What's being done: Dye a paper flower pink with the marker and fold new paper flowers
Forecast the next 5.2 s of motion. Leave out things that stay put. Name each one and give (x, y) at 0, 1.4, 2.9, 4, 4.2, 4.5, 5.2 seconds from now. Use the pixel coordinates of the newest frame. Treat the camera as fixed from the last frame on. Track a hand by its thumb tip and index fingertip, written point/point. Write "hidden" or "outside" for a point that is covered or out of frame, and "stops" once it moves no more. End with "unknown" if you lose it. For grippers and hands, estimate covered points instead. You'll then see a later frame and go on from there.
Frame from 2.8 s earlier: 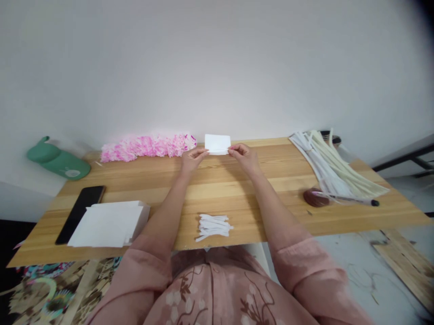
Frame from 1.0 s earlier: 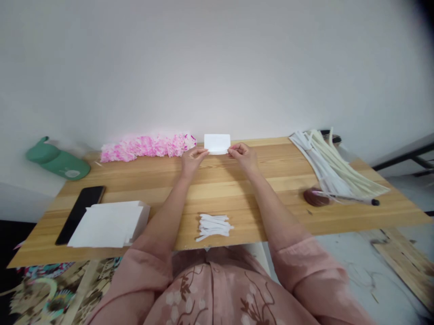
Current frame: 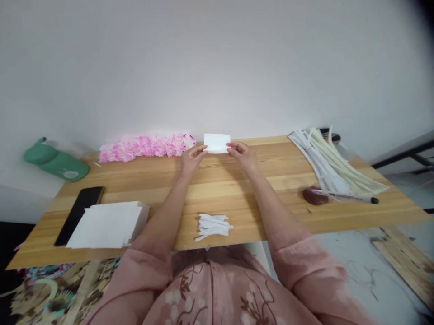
white tissue paper sheet: (217, 144) (217, 145) (216, 146) (217, 150) (217, 150) (216, 150) (213, 152)
left hand: (208, 152)/(206, 147) (208, 154)/(206, 146) (206, 152)/(206, 148) (206, 151)/(205, 153) (205, 151)/(204, 153) (203, 150)/(203, 152) (219, 159)/(220, 152)

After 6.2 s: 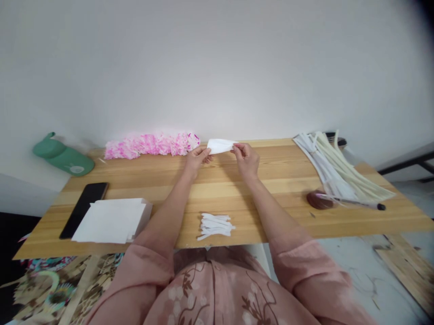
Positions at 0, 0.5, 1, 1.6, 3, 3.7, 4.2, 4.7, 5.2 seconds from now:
white tissue paper sheet: (220, 146) (220, 145) (219, 144) (220, 145) (219, 143) (231, 150) (229, 158) (221, 158) (222, 161)
left hand: (210, 147)/(210, 151) (210, 151)/(205, 145) (209, 152)/(207, 145) (211, 153)/(209, 149) (211, 152)/(208, 146) (220, 160)/(218, 153) (215, 164)/(214, 160) (210, 166)/(209, 165) (209, 167)/(210, 160)
right hand: (235, 147)/(233, 146) (234, 147)/(233, 147) (232, 149)/(231, 148) (232, 150)/(230, 149) (233, 149)/(231, 148) (247, 158)/(246, 156) (246, 166)/(244, 164) (237, 163)/(235, 163) (237, 164)/(236, 163)

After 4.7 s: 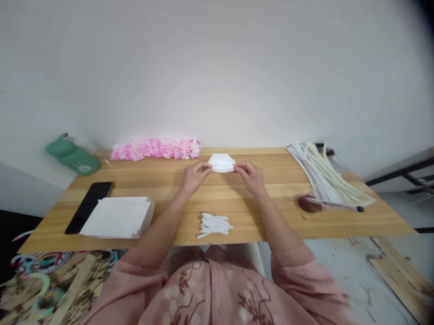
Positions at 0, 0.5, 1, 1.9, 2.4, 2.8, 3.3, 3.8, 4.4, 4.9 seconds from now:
left hand: (211, 169)/(210, 168) (210, 170)/(211, 164) (210, 170)/(211, 167) (209, 167)/(208, 166) (215, 173)/(213, 165) (215, 172)/(212, 159) (213, 172)/(213, 168) (212, 172)/(213, 168) (212, 171)/(210, 170) (212, 171)/(211, 171)

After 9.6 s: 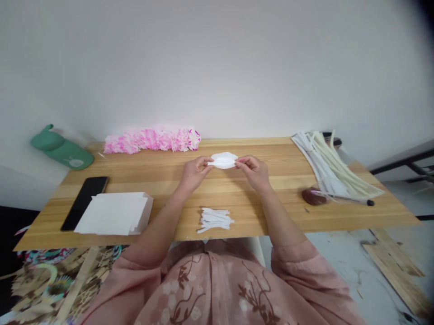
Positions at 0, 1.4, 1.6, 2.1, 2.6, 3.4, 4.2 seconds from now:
right hand: (236, 163)/(236, 162) (236, 164)/(239, 159) (235, 164)/(237, 163) (236, 163)/(238, 161) (234, 163)/(234, 161) (234, 163)/(236, 151) (233, 165)/(233, 159)

